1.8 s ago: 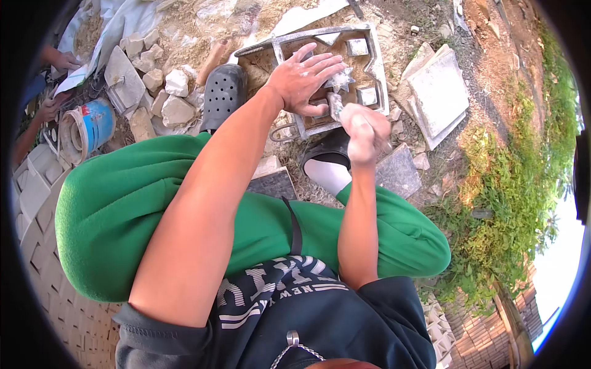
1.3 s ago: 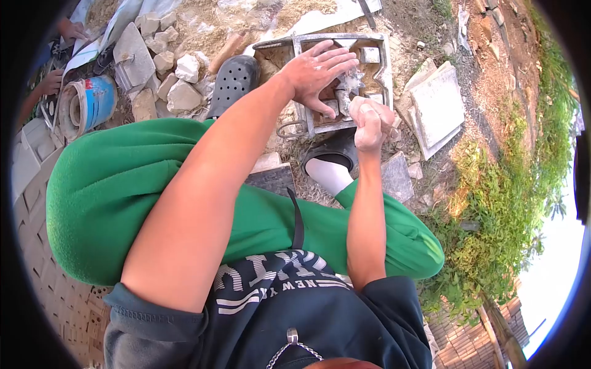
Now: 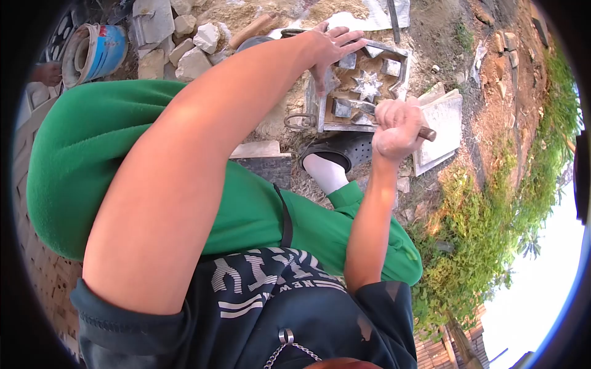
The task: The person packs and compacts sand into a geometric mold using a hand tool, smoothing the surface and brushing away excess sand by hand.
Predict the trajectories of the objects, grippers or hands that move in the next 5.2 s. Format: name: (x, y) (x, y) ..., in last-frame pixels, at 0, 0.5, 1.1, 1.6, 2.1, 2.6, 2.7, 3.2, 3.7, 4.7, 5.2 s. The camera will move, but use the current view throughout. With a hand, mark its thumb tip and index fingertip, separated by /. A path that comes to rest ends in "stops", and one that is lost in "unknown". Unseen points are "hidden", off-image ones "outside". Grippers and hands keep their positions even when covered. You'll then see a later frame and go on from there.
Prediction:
wooden-handled metal tamping tool: (374, 111) (373, 100) (375, 107) (373, 91) (368, 85) (363, 84) (355, 81) (368, 98) (368, 105) (368, 107) (399, 123)
left hand: (315, 91)/(366, 42) (314, 90)/(366, 41) (315, 90)/(366, 40) (317, 88)/(368, 40) (317, 89)/(356, 29) (320, 92)/(336, 24) stops
right hand: (405, 98)/(393, 122) (396, 73)/(389, 99) (410, 92)/(386, 108) (407, 75)/(380, 89) (383, 68)/(369, 89) (401, 65)/(375, 82) (379, 63)/(361, 83) (397, 91)/(375, 104) (384, 90)/(367, 108) (381, 107)/(371, 121) (432, 109)/(406, 125)

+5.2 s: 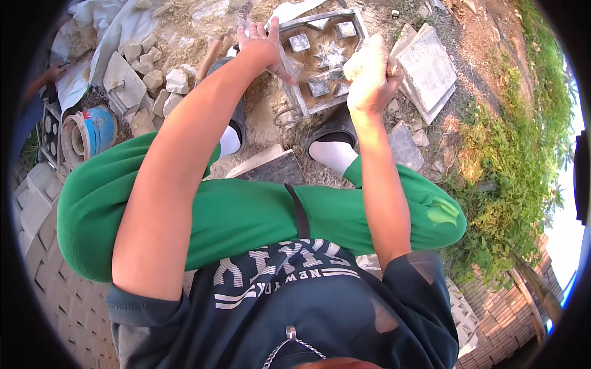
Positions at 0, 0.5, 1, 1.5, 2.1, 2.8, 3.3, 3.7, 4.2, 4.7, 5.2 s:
wooden-handled metal tamping tool: (355, 71) (345, 71) (340, 75) (335, 85) (328, 77) (313, 59) (316, 58) (321, 61) (338, 55) (324, 53) (388, 24)
right hand: (378, 41)/(363, 69) (378, 50)/(359, 73) (359, 55)/(346, 78) (352, 76)/(342, 93) (363, 58)/(354, 81) (323, 37)/(326, 59) (331, 43)/(332, 63) (346, 51)/(344, 70) (358, 32)/(349, 46) (316, 39)/(321, 57) (372, 9)/(371, 34)

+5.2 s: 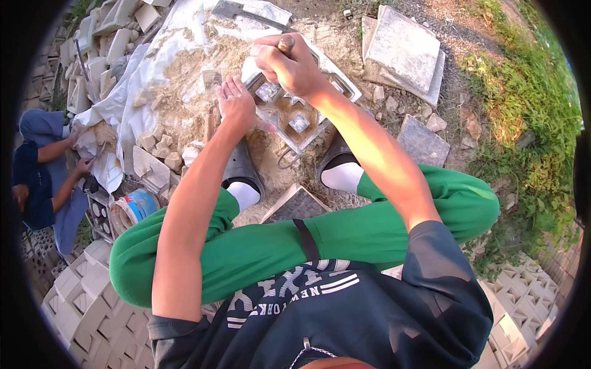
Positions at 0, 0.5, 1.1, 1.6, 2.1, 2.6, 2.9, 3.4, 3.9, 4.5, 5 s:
wooden-handled metal tamping tool: (281, 52) (270, 74) (280, 44) (267, 58) (269, 72) (264, 66) (261, 71) (259, 74) (265, 73) (273, 64) (259, 68)
left hand: (272, 134)/(233, 78) (271, 133)/(233, 77) (279, 125)/(239, 75) stops
right hand: (257, 50)/(274, 70) (253, 69)/(264, 83) outside/(294, 25) (268, 28)/(277, 52) (276, 51)/(281, 71) (265, 36)/(278, 56) (269, 39)/(279, 59) (264, 47)/(275, 66) (265, 50)/(280, 66) (283, 36)/(294, 55) (271, 32)/(272, 56)

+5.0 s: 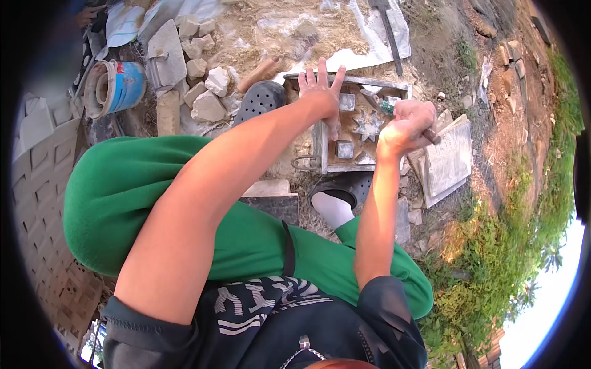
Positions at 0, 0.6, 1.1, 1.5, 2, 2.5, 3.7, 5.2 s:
wooden-handled metal tamping tool: (392, 110) (379, 95) (389, 107) (383, 101) (390, 111) (401, 115) (434, 163) (415, 136)
right hand: (433, 103)/(413, 117) (403, 77)/(387, 95) (427, 94)/(409, 113) (415, 86)/(400, 100) (417, 91)/(398, 106) (430, 87)/(413, 109) (465, 148)/(446, 158) (432, 141)/(419, 155)

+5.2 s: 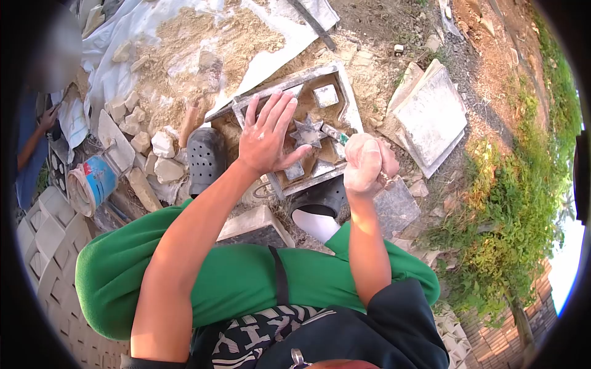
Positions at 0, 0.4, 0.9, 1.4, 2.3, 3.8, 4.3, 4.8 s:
wooden-handled metal tamping tool: (346, 141) (354, 139) (339, 121) (328, 124) (311, 125) (328, 127) (326, 118) (325, 122)
right hand: (372, 140)/(362, 162) (409, 147)/(395, 169) (380, 99)/(375, 133) (361, 106)/(364, 136) (411, 110)/(362, 144) (357, 103)/(351, 134) (358, 86)/(347, 120) (355, 109)/(343, 134)

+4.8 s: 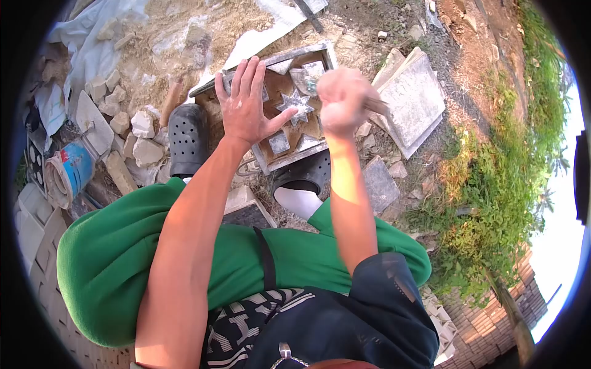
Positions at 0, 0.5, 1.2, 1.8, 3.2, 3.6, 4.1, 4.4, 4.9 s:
wooden-handled metal tamping tool: (320, 87) (341, 96) (320, 94) (309, 88) (299, 89) (309, 101) (386, 145) (367, 115) (347, 117)
right hand: (350, 75)/(337, 99) (379, 95)/(371, 117) (347, 81)/(338, 106) (344, 74)/(322, 93) (321, 69)/(304, 80) (340, 85)/(316, 102) (432, 118)/(408, 137) (380, 90)/(359, 110) (365, 100)/(350, 123)

